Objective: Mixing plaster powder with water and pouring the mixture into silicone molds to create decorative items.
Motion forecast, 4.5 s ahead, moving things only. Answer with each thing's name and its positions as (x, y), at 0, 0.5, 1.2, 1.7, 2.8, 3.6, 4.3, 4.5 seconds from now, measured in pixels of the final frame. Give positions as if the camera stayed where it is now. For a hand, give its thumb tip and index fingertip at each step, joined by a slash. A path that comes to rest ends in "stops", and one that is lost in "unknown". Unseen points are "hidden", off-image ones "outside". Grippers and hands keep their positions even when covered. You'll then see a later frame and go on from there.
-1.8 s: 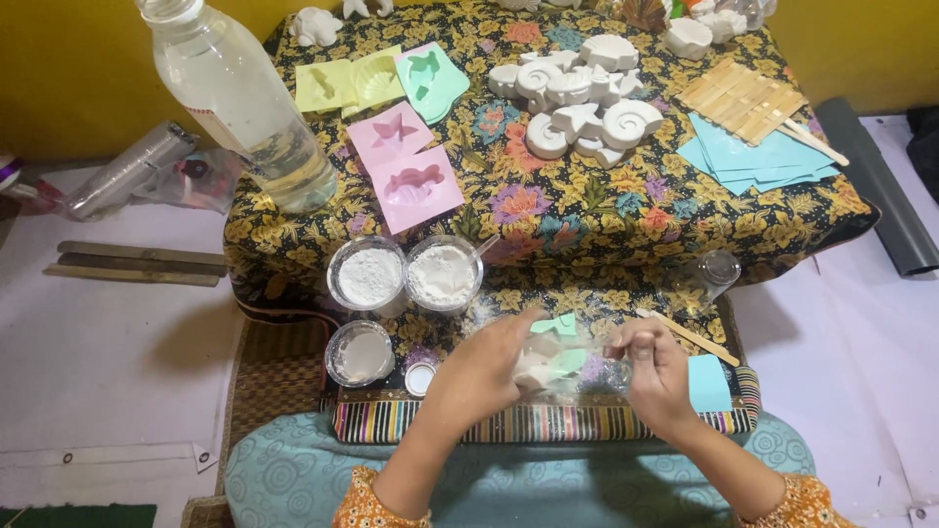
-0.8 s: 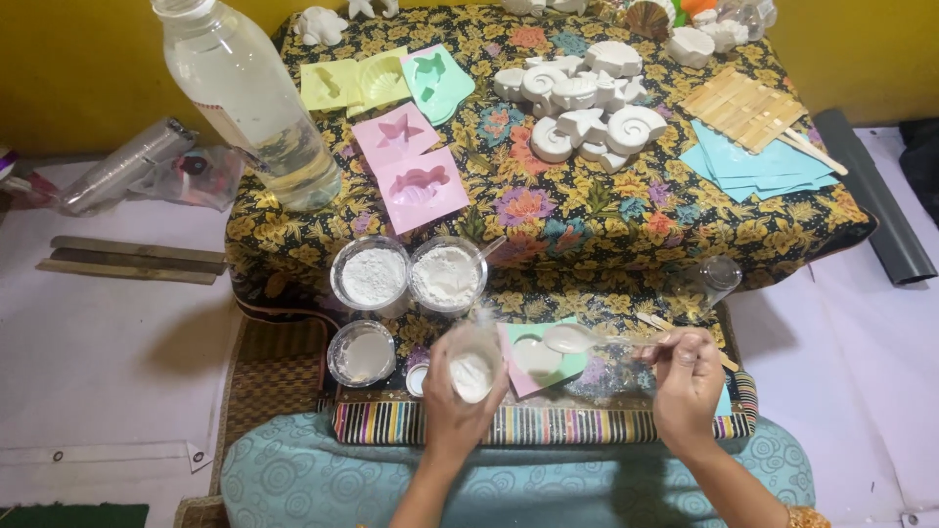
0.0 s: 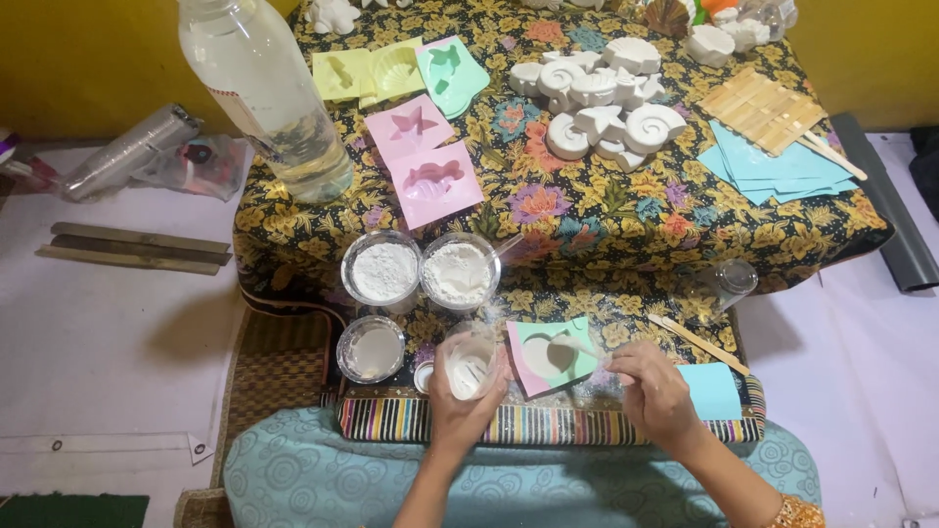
clear plastic mixing cup: (469, 367) (472, 369) (478, 373) (520, 394) (537, 392) (552, 368) (554, 366) (547, 372)
clear plastic spoon: (584, 352) (589, 354) (591, 347) (546, 405) (566, 413) (589, 375) (605, 345) (587, 358)
left hand: (506, 380)/(473, 335) (510, 378)/(474, 333) (516, 391)/(479, 340) (564, 393)/(509, 345) (568, 401)/(528, 341) (570, 376)/(551, 313) (546, 399)/(548, 307) (531, 409)/(550, 351)
right hand: (615, 369)/(611, 367) (615, 374)/(607, 377) (630, 358)/(617, 367) (567, 463)/(562, 442) (583, 491)/(588, 478) (645, 379)/(625, 388) (679, 341)/(661, 346) (653, 342)/(637, 356)

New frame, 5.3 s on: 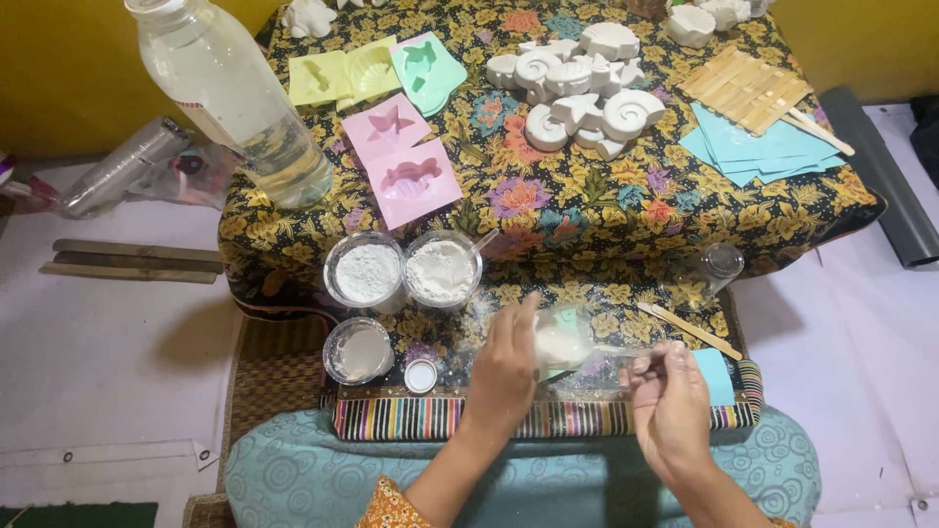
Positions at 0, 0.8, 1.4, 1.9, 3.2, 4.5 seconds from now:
clear plastic mixing cup: (552, 340) (538, 345) (455, 363) (455, 363) (511, 384) (528, 426)
clear plastic spoon: (599, 349) (594, 345) (567, 366) (569, 355) (539, 394) (562, 428)
left hand: (536, 339)/(530, 290) (530, 336)/(511, 303) (496, 371)/(459, 331) (495, 375)/(459, 334) (526, 383)/(511, 341) (525, 447)/(545, 353)
right hand: (676, 345)/(659, 352) (675, 348)/(655, 356) (598, 398)/(595, 390) (604, 377)/(601, 375) (563, 444)/(564, 425) (630, 428)/(632, 452)

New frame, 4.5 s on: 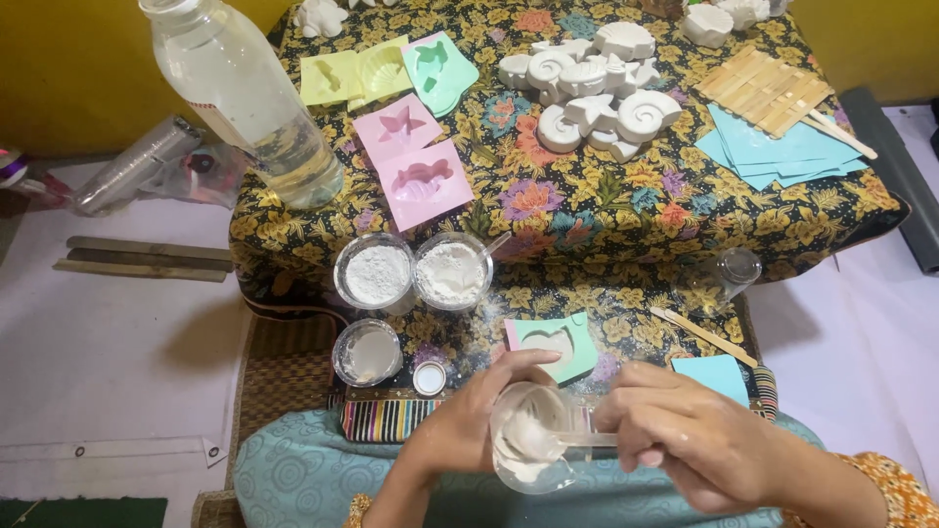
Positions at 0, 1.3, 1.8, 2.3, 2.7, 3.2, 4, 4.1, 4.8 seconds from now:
clear plastic mixing cup: (534, 434) (534, 384) (540, 369) (546, 352) (456, 384) (455, 380) (455, 377) (457, 376) (484, 372)
clear plastic spoon: (569, 439) (565, 387) (576, 369) (586, 358) (601, 347) (572, 362) (569, 353) (574, 349) (512, 345)
left hand: (531, 455)/(553, 360) (534, 424)/(552, 329) (521, 367)/(532, 313) (511, 354)/(524, 300) (496, 383)/(455, 342) (497, 388)/(455, 345) (494, 387)/(458, 345) (500, 385)/(461, 343) (514, 374)/(476, 342)
right hand: (639, 441)/(641, 465) (584, 376)/(588, 384) (626, 348)/(607, 363) (640, 348)/(628, 349) (671, 371)/(659, 383) (616, 394)/(609, 388) (610, 369)/(594, 365) (621, 363)/(606, 360) (573, 363)/(585, 288)

